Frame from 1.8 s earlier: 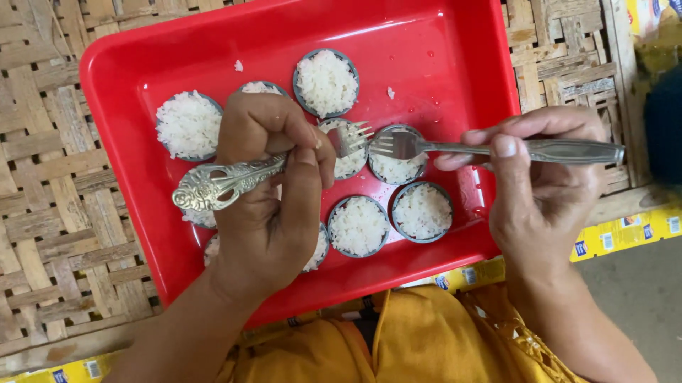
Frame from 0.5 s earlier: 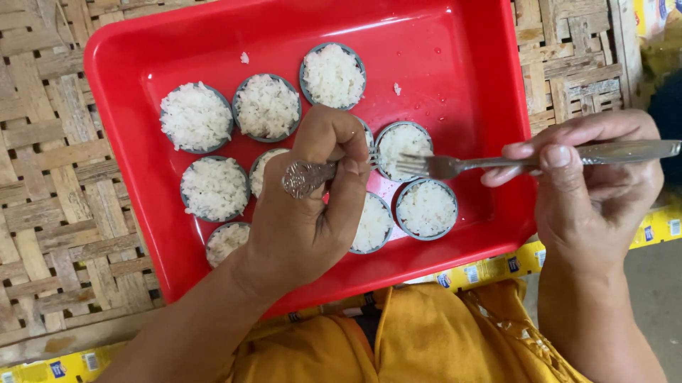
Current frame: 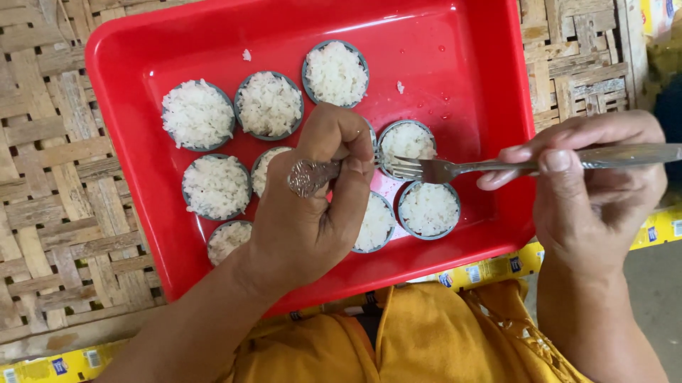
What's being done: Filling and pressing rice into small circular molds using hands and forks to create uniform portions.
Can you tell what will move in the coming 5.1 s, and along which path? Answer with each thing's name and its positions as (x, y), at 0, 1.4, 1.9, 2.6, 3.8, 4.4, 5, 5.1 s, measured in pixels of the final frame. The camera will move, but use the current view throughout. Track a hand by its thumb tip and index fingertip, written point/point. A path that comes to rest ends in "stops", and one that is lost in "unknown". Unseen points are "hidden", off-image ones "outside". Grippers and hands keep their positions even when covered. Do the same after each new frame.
ornate-handled silver fork: (332, 169) (326, 179) (330, 177) (326, 234) (369, 224) (359, 226) (326, 267) (296, 259)
plain-handled silver fork: (536, 164) (525, 146) (551, 162) (517, 183) (564, 179) (587, 195) (410, 240) (350, 218)
left hand: (361, 169)/(367, 155) (354, 177)/(359, 164) (357, 179)/(368, 163) (350, 239)/(363, 235) (392, 225)/(403, 218) (385, 225)/(394, 223) (383, 248)/(389, 214) (352, 234)/(366, 211)
right hand: (555, 151)/(579, 136) (541, 131)/(561, 124) (572, 148)/(598, 132) (528, 160)/(541, 149) (587, 160)/(604, 150) (634, 179)/(644, 162) (370, 257)/(373, 228) (378, 246)/(363, 188)

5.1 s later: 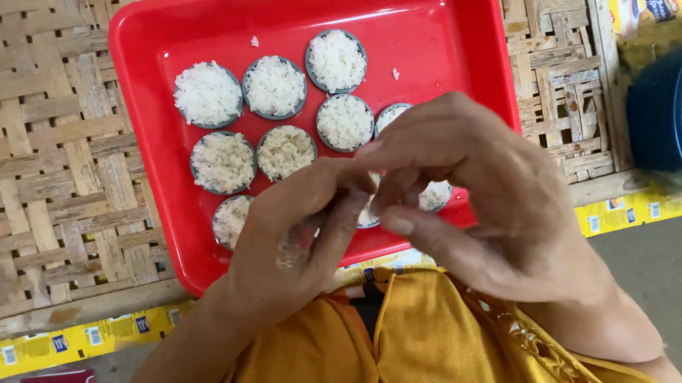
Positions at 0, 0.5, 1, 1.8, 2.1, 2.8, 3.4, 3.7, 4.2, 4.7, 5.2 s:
ornate-handled silver fork: (304, 236) (255, 212) (255, 214) (247, 217) (213, 229) (218, 229) (239, 222) (244, 210) (253, 210) (269, 222) (275, 225)
plain-handled silver fork: (357, 197) (244, 192) (245, 194) (240, 197) (189, 217) (193, 217) (230, 197) (235, 185) (263, 184) (281, 194) (284, 203)
gray ring mold: (428, 189) (419, 190) (419, 199) (389, 65) (404, 38) stops
gray ring mold: (364, 202) (364, 202) (364, 202) (364, 202) (364, 202) (363, 215) (447, 99) (442, 91) (441, 89) (468, 77) (468, 77)
left hand: (358, 213)/(373, 188) (293, 194)/(300, 184) (295, 195)/(301, 185) (288, 194)/(292, 184) (251, 197)/(245, 183) (253, 199)/(251, 188) (276, 197)/(289, 183) (284, 186)/(298, 172) (300, 186)/(318, 176) (315, 199)/(329, 194) (322, 207)/(332, 202)
right hand: (386, 218)/(373, 159) (406, 214)/(440, 158) (436, 198)/(432, 175) (421, 58)/(408, 27) (380, 213)/(358, 168) (369, 201)/(356, 189) (464, 64)/(454, 58) (463, 127)/(438, 54) (444, 115)/(432, 42) outside outside

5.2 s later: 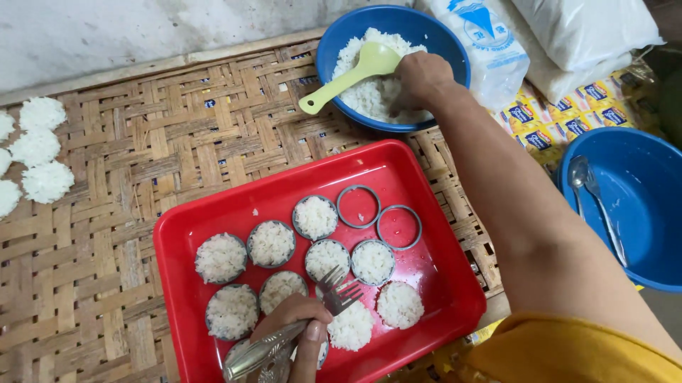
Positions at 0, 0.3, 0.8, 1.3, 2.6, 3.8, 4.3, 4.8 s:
clump of white rice: hidden hidden hidden (408, 76) (354, 198) (358, 202) stops
right hand: (396, 113)/(398, 83) (394, 95)/(407, 81) (417, 104)/(401, 89) (403, 92)/(399, 77) (374, 193)/(375, 185) (365, 187)/(362, 177) (366, 167)/(370, 162) (413, 106)/(426, 88)

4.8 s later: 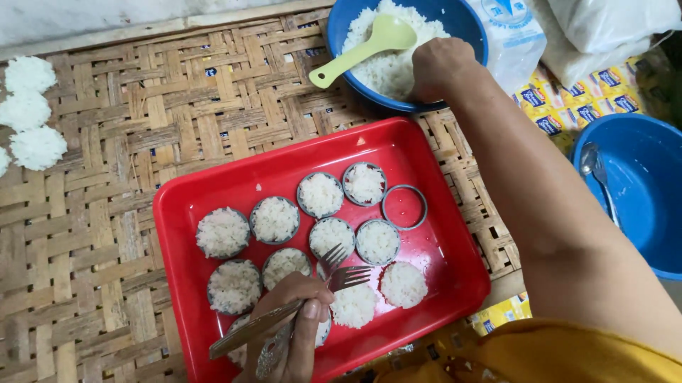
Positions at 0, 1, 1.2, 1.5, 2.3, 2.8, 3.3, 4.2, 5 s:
clump of white rice: hidden hidden hidden hidden hidden (442, 57) (408, 177) (405, 196) (402, 200)
left hand: (317, 304)/(329, 301) (318, 301)/(330, 298) (319, 298)/(331, 296) (319, 294)/(331, 291) (321, 294)/(333, 291) (318, 293)/(330, 290) stops
right hand: (420, 93)/(435, 76) (443, 74)/(427, 70) (446, 84)/(421, 70) (432, 72)/(425, 66) (418, 77)/(411, 79) (444, 71)/(432, 47) (422, 200)/(401, 187) (421, 212)/(420, 192) (419, 191)/(423, 193)

